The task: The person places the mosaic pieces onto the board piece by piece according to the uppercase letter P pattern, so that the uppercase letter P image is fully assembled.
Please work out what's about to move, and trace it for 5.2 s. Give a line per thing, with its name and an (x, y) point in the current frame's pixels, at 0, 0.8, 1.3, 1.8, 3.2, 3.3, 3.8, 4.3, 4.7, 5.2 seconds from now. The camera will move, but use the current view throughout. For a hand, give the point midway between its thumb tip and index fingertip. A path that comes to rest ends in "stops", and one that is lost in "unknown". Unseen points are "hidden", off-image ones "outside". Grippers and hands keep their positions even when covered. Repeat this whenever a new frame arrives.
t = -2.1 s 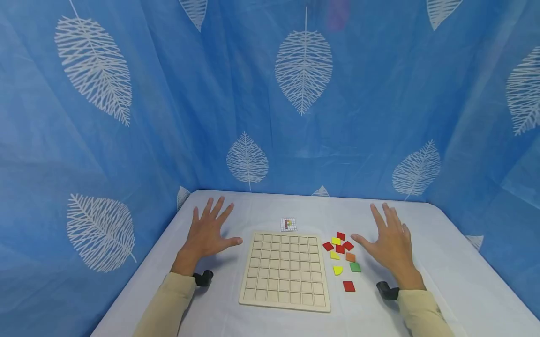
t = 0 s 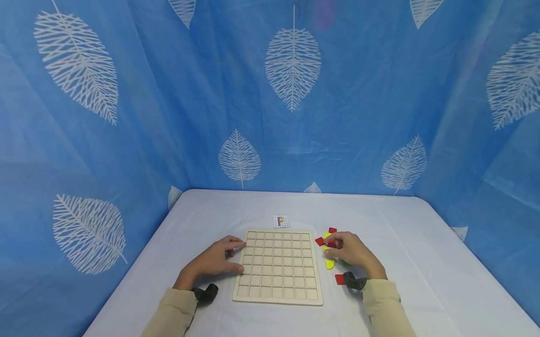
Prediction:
yellow quarter-circle mosaic tile: (326, 248) (326, 250) (326, 249) (325, 249) (314, 231) (313, 229) (303, 226) (294, 230) (289, 235) (288, 238)
right hand: (326, 250) (326, 253) (326, 253) (326, 253) (314, 235) (312, 233) (301, 229) (293, 233) (290, 237) (287, 242)

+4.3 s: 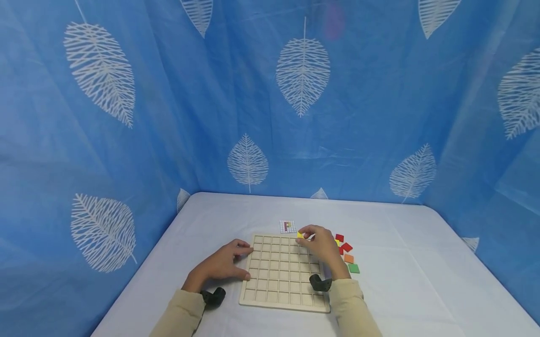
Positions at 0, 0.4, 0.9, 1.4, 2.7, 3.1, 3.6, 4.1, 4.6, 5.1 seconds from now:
yellow quarter-circle mosaic tile: (300, 235) (296, 240) (294, 243) (294, 245) stops
right hand: (299, 238) (296, 242) (293, 247) (293, 249) (293, 250) (294, 250) (294, 244) (299, 235) (318, 230) (334, 234)

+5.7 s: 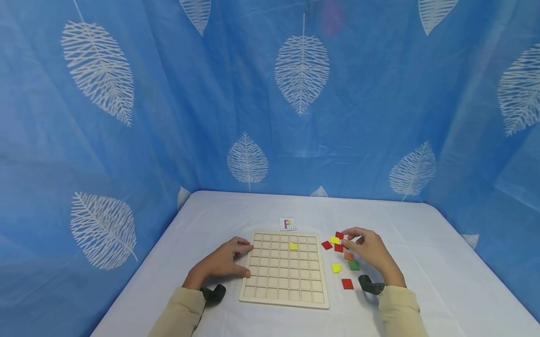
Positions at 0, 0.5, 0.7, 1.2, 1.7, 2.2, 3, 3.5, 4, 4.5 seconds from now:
orange square mosaic tile: (348, 256) (348, 256) (347, 255) (348, 253) (348, 253) (348, 251) (347, 248) (343, 242) (325, 232) (304, 233)
right hand: (344, 239) (349, 251) (348, 252) (347, 256) (348, 257) (347, 257) (347, 250) (344, 244) (326, 235) (303, 236)

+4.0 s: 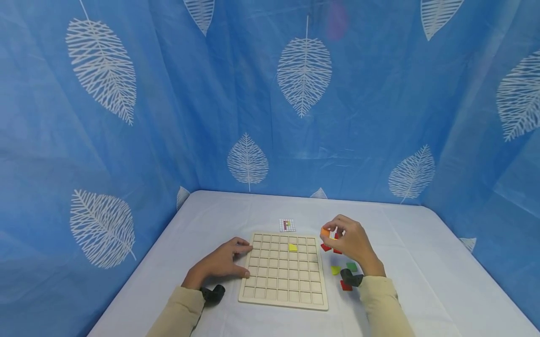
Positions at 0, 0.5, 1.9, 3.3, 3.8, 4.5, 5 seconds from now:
orange square mosaic tile: (325, 233) (304, 234) (284, 244) stops
right hand: (326, 236) (303, 237) (284, 248) (283, 249) (292, 237) (332, 224) (351, 228)

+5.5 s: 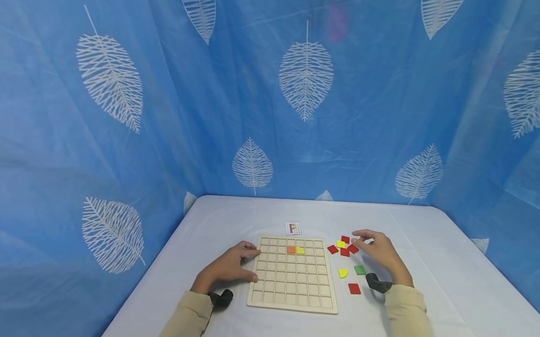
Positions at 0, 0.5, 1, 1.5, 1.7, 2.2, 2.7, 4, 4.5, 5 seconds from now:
red square mosaic tile: (353, 249) (352, 248) (352, 248) (353, 248) (353, 247) (354, 246) (354, 241) (341, 228) (325, 227) (312, 225)
right hand: (355, 240) (355, 248) (355, 252) (356, 252) (356, 252) (357, 251) (357, 244) (344, 230) (328, 229) (314, 228)

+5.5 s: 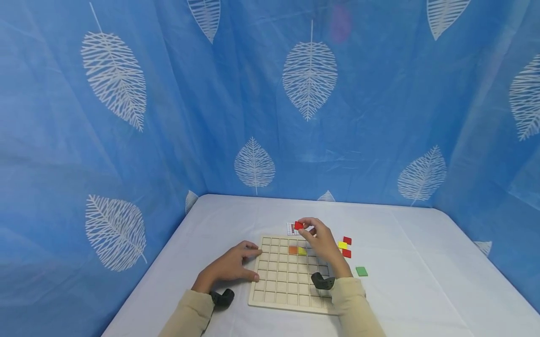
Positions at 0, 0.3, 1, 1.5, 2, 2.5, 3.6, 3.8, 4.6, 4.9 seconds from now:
red square mosaic tile: (299, 226) (292, 229) (285, 238) (284, 244) (283, 246) stops
right hand: (300, 228) (293, 230) (286, 240) (285, 246) stops

